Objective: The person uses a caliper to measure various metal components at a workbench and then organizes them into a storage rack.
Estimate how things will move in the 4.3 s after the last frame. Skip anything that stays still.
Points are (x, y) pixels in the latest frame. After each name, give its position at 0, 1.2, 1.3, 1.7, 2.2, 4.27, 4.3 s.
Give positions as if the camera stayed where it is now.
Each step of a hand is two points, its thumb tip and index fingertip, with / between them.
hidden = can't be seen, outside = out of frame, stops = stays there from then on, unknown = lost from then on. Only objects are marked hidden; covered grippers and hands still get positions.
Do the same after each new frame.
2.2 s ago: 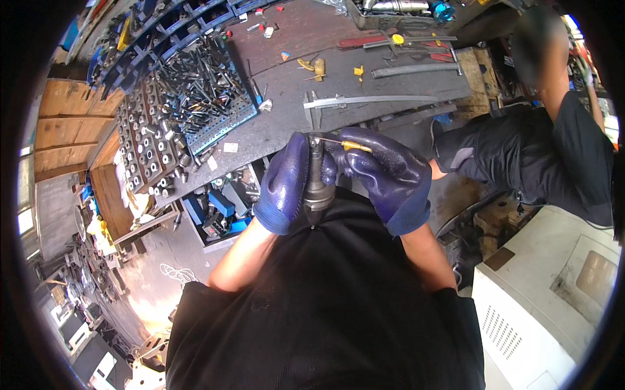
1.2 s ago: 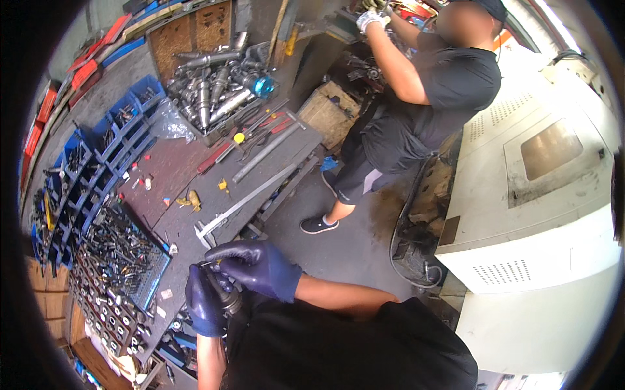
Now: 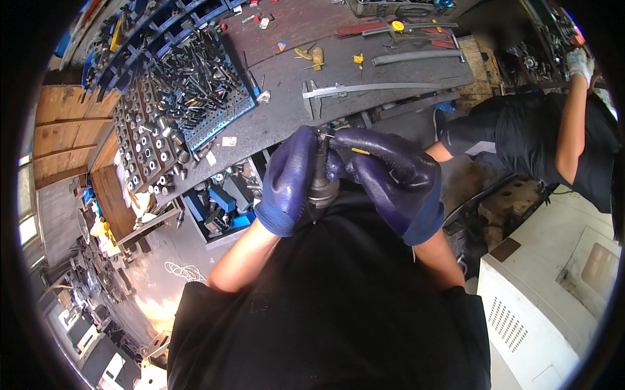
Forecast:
left hand: (303, 131)/(327, 148) (306, 136)/(330, 152) (305, 137)/(329, 151) (306, 137)/(327, 147) (307, 139)/(328, 154) (316, 152)/(331, 145) (316, 152)/(331, 146)

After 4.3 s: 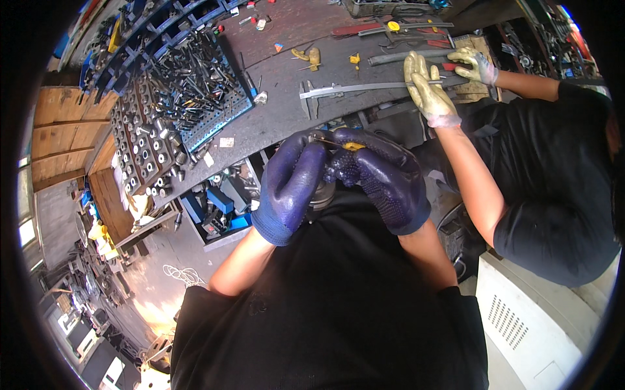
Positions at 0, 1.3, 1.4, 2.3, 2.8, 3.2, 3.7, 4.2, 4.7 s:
steel milling tool holder: (320, 185) (319, 180) (318, 179) (307, 179) (304, 176) (300, 181) stops
yellow flag-handled torx key: (348, 145) (350, 151) (348, 151) (358, 145) (362, 144) (357, 156) (352, 163) (348, 163) (346, 158)
left hand: (315, 150)/(329, 144) (323, 158)/(329, 142) (322, 159)/(326, 144) (310, 150)/(321, 156) (321, 162)/(322, 148) (315, 164)/(321, 147) (315, 162)/(324, 147) (310, 157)/(320, 147) (312, 166)/(320, 147)
right hand: (360, 155)/(342, 134) (356, 162)/(343, 137) (354, 163)/(342, 137) (364, 158)/(352, 127) (366, 156)/(356, 129) (360, 167)/(352, 142) (358, 169)/(345, 148) (358, 169)/(344, 148) (353, 169)/(343, 144)

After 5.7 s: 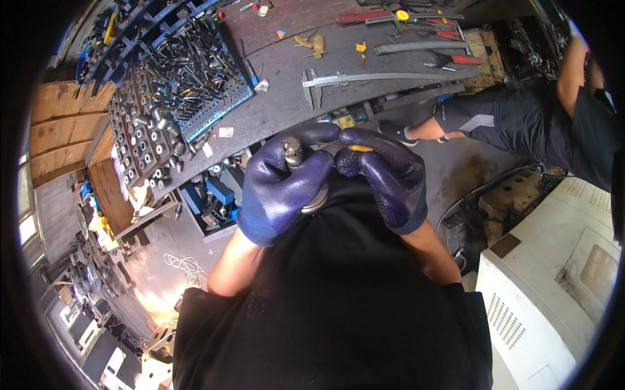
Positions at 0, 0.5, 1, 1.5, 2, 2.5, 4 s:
steel milling tool holder: (304, 179) (311, 177) (310, 178) (311, 182) (312, 183) (311, 182) (315, 186)
yellow flag-handled torx key: (354, 147) (352, 148) (347, 148) (345, 151) (337, 148) (327, 145) (349, 162)
left hand: (322, 163)/(328, 134) (328, 165)/(331, 136) (322, 168)/(329, 143) (311, 157)/(326, 145) (314, 158)/(326, 151) (309, 154)/(326, 153) (306, 164)/(328, 141)
right hand: (361, 159)/(350, 133) (362, 153)/(343, 130) (359, 152)/(339, 131) (357, 154)/(335, 131) (362, 154)/(336, 134) (364, 157)/(335, 135) (359, 169)/(338, 128)

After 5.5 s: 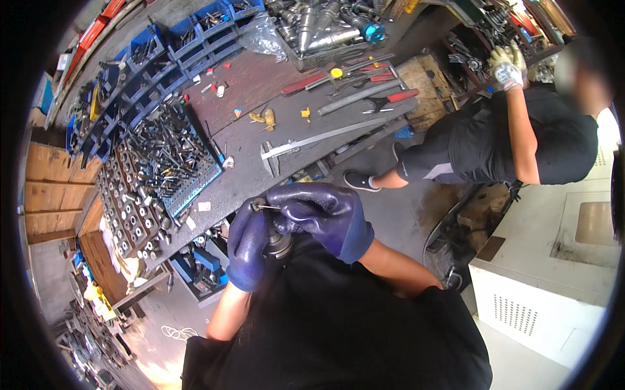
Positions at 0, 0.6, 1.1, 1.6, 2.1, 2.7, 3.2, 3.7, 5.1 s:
steel milling tool holder: (273, 235) (273, 236) (273, 233) (278, 237) (276, 236) (263, 227) (269, 228) (270, 237) (276, 232)
left hand: (263, 217)/(270, 206) (259, 218)/(270, 202) (261, 215)/(278, 204) (267, 219)/(280, 205) (264, 220)/(279, 203) (253, 213)/(263, 196) (240, 209)/(251, 193) (246, 211)/(257, 196) (265, 214)/(279, 200)
right hand: (285, 214)/(275, 192) (283, 219)/(273, 196) (292, 209)/(279, 190) (293, 221)/(281, 196) (298, 214)/(271, 202) (282, 215)/(262, 195) (274, 213)/(261, 196) (272, 207)/(261, 194) (292, 204)/(272, 197)

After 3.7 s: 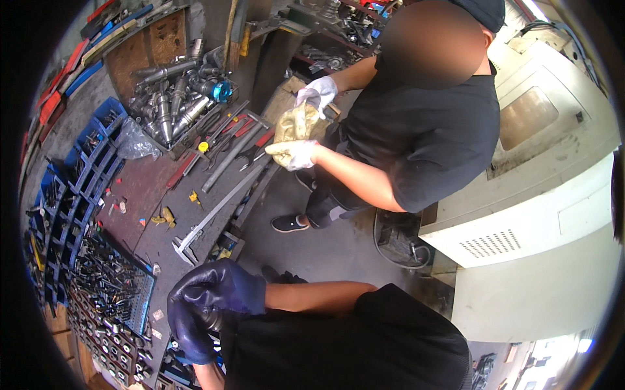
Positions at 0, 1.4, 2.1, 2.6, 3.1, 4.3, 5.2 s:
left hand: (180, 305)/(184, 290) (190, 303)/(194, 287) (189, 304)/(197, 288) (188, 303)/(198, 291) (190, 305)/(194, 286) stops
right hand: (190, 295)/(178, 289) (198, 288)/(183, 288) (200, 293)/(181, 276) (199, 292)/(182, 281) (202, 295)/(183, 282) (202, 285)/(186, 281) (207, 288)/(194, 282)

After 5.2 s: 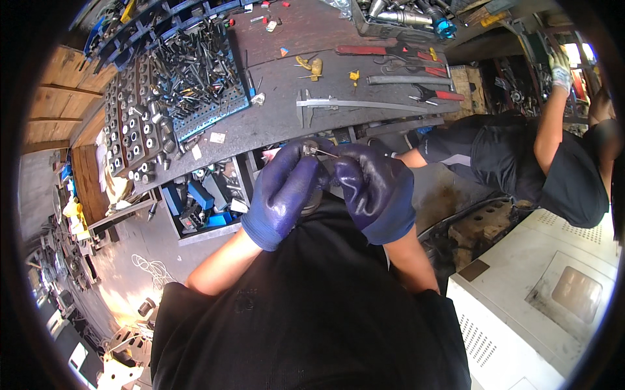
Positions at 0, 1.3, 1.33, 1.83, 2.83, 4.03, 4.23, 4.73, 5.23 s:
steel milling tool holder: (311, 187) (302, 185) (302, 185) (303, 185) (304, 184) (322, 190) (328, 200) (261, 160) (272, 131)
yellow flag-handled torx key: (338, 157) (328, 153) (328, 153) (330, 153) (330, 153) (361, 153) (349, 155) (342, 91) (330, 81)
left hand: (308, 160)/(322, 149) (296, 153)/(313, 140) (297, 154)/(312, 140) (301, 155)/(319, 148) (299, 151)/(322, 149) (316, 166)/(326, 149) (320, 177)/(330, 157) (233, 135)/(250, 112) (200, 105)/(241, 77)
right hand: (340, 166)/(335, 149) (330, 168)/(329, 134) (330, 168)/(329, 135) (332, 167)/(331, 135) (340, 175)/(329, 141) (345, 155)/(341, 145) (364, 152)/(358, 142) (345, 96)/(344, 85) (333, 106)/(307, 108)

